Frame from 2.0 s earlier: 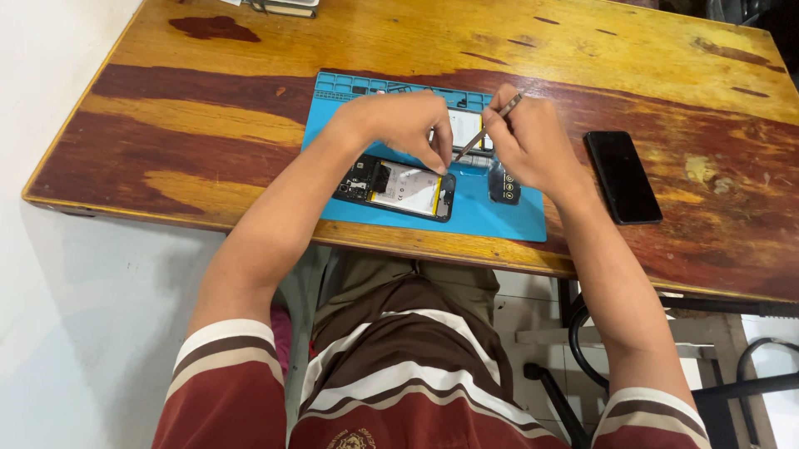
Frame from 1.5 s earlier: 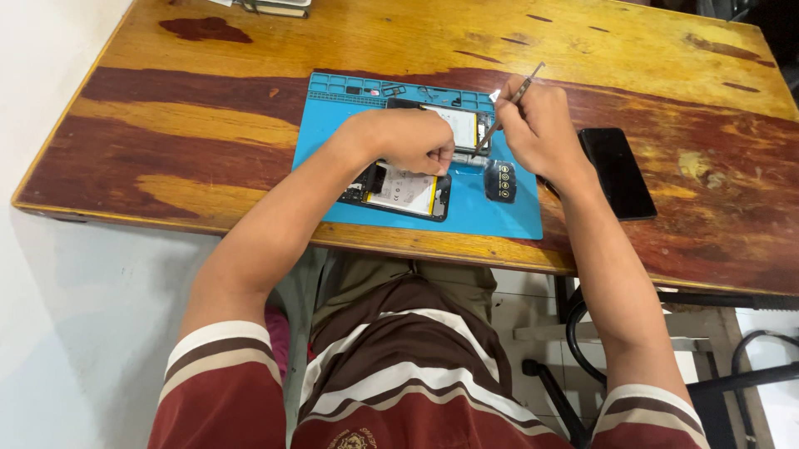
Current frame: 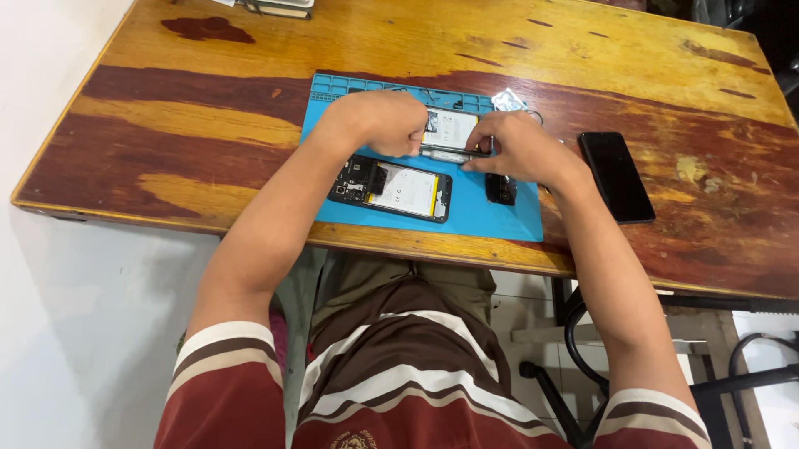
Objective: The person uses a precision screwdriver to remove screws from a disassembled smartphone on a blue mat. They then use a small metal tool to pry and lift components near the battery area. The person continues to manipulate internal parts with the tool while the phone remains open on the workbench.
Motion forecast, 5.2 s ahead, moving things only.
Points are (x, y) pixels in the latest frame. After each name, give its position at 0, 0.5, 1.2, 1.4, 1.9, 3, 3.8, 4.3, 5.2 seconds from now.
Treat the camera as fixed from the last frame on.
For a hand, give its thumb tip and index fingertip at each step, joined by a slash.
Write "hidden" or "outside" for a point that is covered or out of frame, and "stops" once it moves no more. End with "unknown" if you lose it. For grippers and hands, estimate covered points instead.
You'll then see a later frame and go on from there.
silver precision screwdriver: (449, 156) (480, 137) (491, 145) (492, 145) (493, 141) (485, 147) (490, 143) (488, 138) (480, 124)
left hand: (406, 150)/(405, 153) (437, 126)/(434, 122) (450, 136)/(449, 129) (469, 160)/(481, 146) (488, 161)/(476, 158) (491, 167)/(448, 140) (485, 169)/(440, 139) (459, 180)/(464, 166) (410, 159)/(412, 154)
right hand: (467, 170)/(471, 151) (497, 142)/(493, 128) (495, 128)/(496, 125) (495, 130)/(496, 126) (494, 122)/(495, 119) (477, 139)/(479, 128) (482, 135)/(487, 126) (488, 122)/(492, 116) (489, 101)/(491, 103)

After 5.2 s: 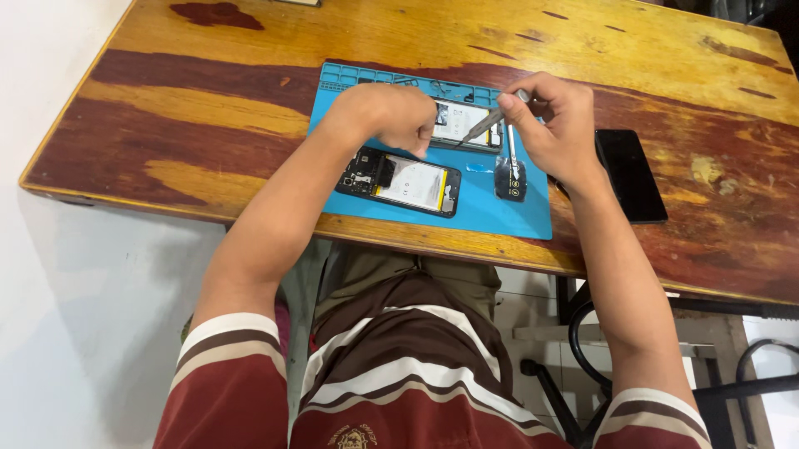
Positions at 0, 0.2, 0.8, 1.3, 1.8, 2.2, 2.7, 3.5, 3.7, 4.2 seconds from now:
silver precision screwdriver: (489, 121) (487, 125) (492, 126) (498, 125) (503, 115) (506, 118) (508, 115) (479, 131) (469, 134) (467, 134)
left hand: (416, 154)/(419, 149) (415, 155)/(417, 146) (416, 139)/(416, 144) (403, 180)/(396, 148) (417, 155)/(416, 136) (424, 150)/(423, 146) (440, 134)/(437, 129) (394, 210)/(405, 143) (389, 208)/(399, 147) (398, 197)/(404, 145)
right hand: (500, 97)/(501, 99) (497, 103)/(502, 104) (497, 105)/(503, 105) (504, 103)/(508, 99) (507, 96)/(512, 94) (511, 101)/(515, 97) (509, 98)/(515, 95) (476, 109)/(483, 111) (463, 111)/(474, 112) (465, 113)/(472, 115)

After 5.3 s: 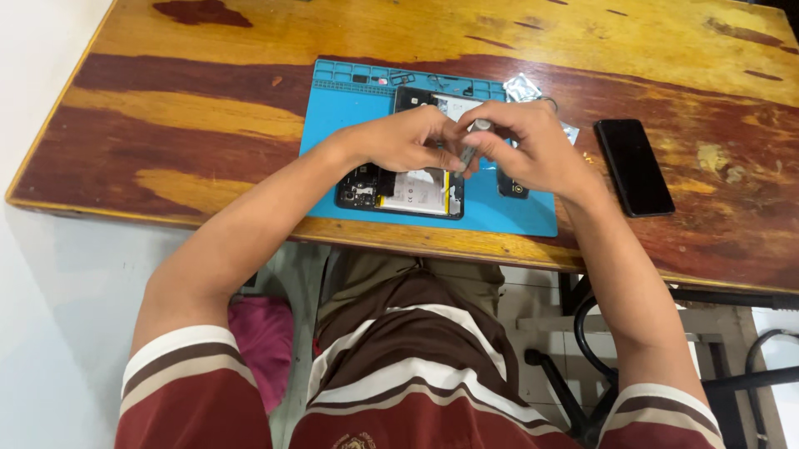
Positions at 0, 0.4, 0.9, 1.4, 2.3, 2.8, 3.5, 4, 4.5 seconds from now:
silver precision screwdriver: (468, 151) (483, 154) (483, 148) (480, 156) (489, 159) (501, 148) (505, 155) stops
left hand: (465, 172)/(476, 170) (478, 181)/(482, 168) (475, 172)/(478, 166) (478, 186)/(476, 166) (474, 174)/(423, 142) (460, 189)/(468, 167) (431, 163)/(438, 155) (454, 133)/(440, 133) (458, 151)/(450, 139)
right hand: (467, 137)/(461, 130) (483, 136)/(477, 128) (484, 128)/(480, 121) (477, 143)/(471, 134) (487, 147)/(493, 139) (504, 130)/(507, 123) (502, 131)/(509, 136) (500, 133)/(509, 134) (497, 140)/(506, 140)

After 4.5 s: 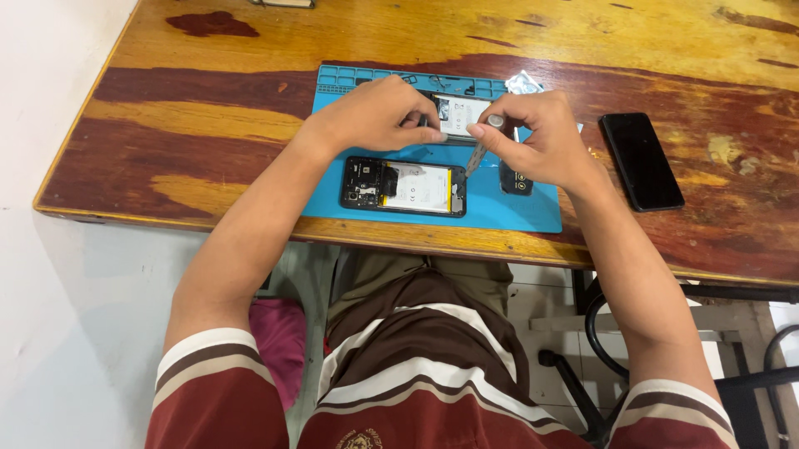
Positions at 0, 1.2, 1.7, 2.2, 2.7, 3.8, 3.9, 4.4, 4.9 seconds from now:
silver precision screwdriver: (481, 148) (472, 150) (471, 158) (479, 155) (481, 154) (489, 158) (485, 160) (480, 163) (482, 166)
left hand: (438, 142)/(433, 132) (468, 167)/(475, 162) (469, 184)/(454, 165) (477, 177)/(444, 151) (457, 175)/(451, 144) (434, 160)/(438, 151) (434, 159)/(438, 150) (439, 153)/(439, 138) (476, 190)/(469, 170)
right hand: (472, 129)/(481, 130) (461, 132)/(473, 132) (465, 139)/(468, 137) (471, 141)/(477, 141) (475, 136)/(481, 138) (485, 127)/(494, 134) (478, 133)/(489, 139) (472, 140)/(485, 144) (476, 148)/(480, 148)

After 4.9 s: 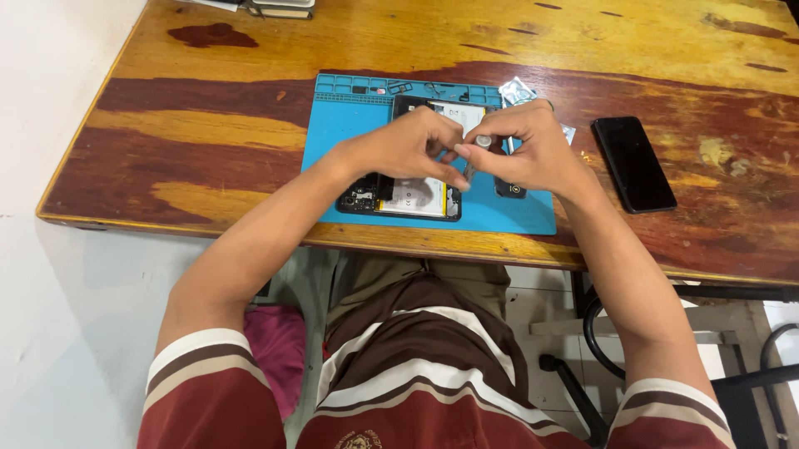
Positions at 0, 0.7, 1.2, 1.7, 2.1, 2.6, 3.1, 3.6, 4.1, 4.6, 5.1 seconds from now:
silver precision screwdriver: (471, 167) (467, 171) (473, 171) (475, 167) (482, 150) (478, 164) (479, 163) (483, 156) (484, 136) (489, 136) (474, 179)
left hand: (465, 191)/(459, 171) (463, 207)/(451, 175) (456, 199)/(428, 165) (446, 187)/(400, 151) (438, 197)/(438, 173) (439, 200)/(442, 172) (438, 200)/(443, 171) (437, 200)/(445, 172) (441, 172)/(442, 162) (430, 157)/(429, 147) (439, 148)/(432, 137)
right hand: (465, 150)/(468, 150) (461, 160)/(465, 154) (468, 159)/(474, 155) (470, 152)/(478, 151) (478, 131)/(487, 133) (472, 145)/(481, 145) (475, 144)/(483, 144) (482, 135)/(489, 135) (489, 111)/(495, 115) (496, 107)/(502, 114) (471, 161)/(476, 161)

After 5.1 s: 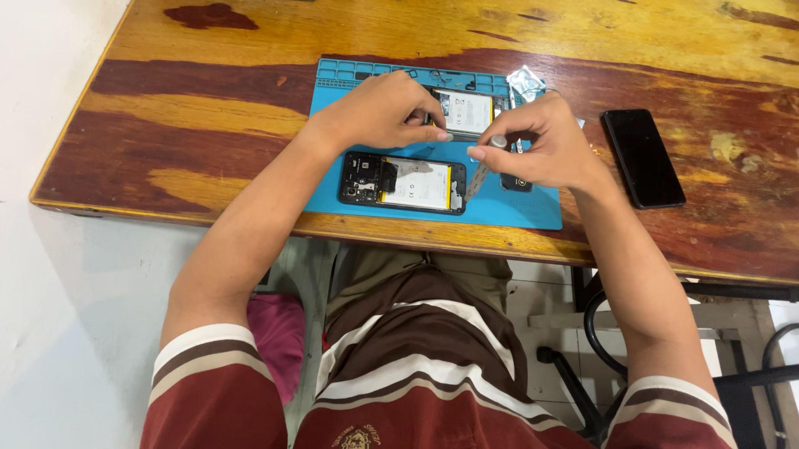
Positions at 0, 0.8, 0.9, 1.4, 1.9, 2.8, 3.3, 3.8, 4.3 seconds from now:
left hand: (444, 140)/(437, 127) (469, 217)/(455, 194) (462, 218)/(449, 185) (455, 200)/(425, 171) (438, 191)/(431, 165) (418, 143)/(423, 134) (419, 149)/(424, 140) (423, 142)/(425, 135) (451, 187)/(460, 171)
right hand: (478, 153)/(483, 153) (470, 164)/(470, 156) (468, 158)/(471, 151) (468, 170)/(472, 166) (486, 153)/(490, 149) (485, 157)/(488, 155) (475, 165)/(477, 160) (468, 161)/(475, 160) (469, 170)/(467, 153)

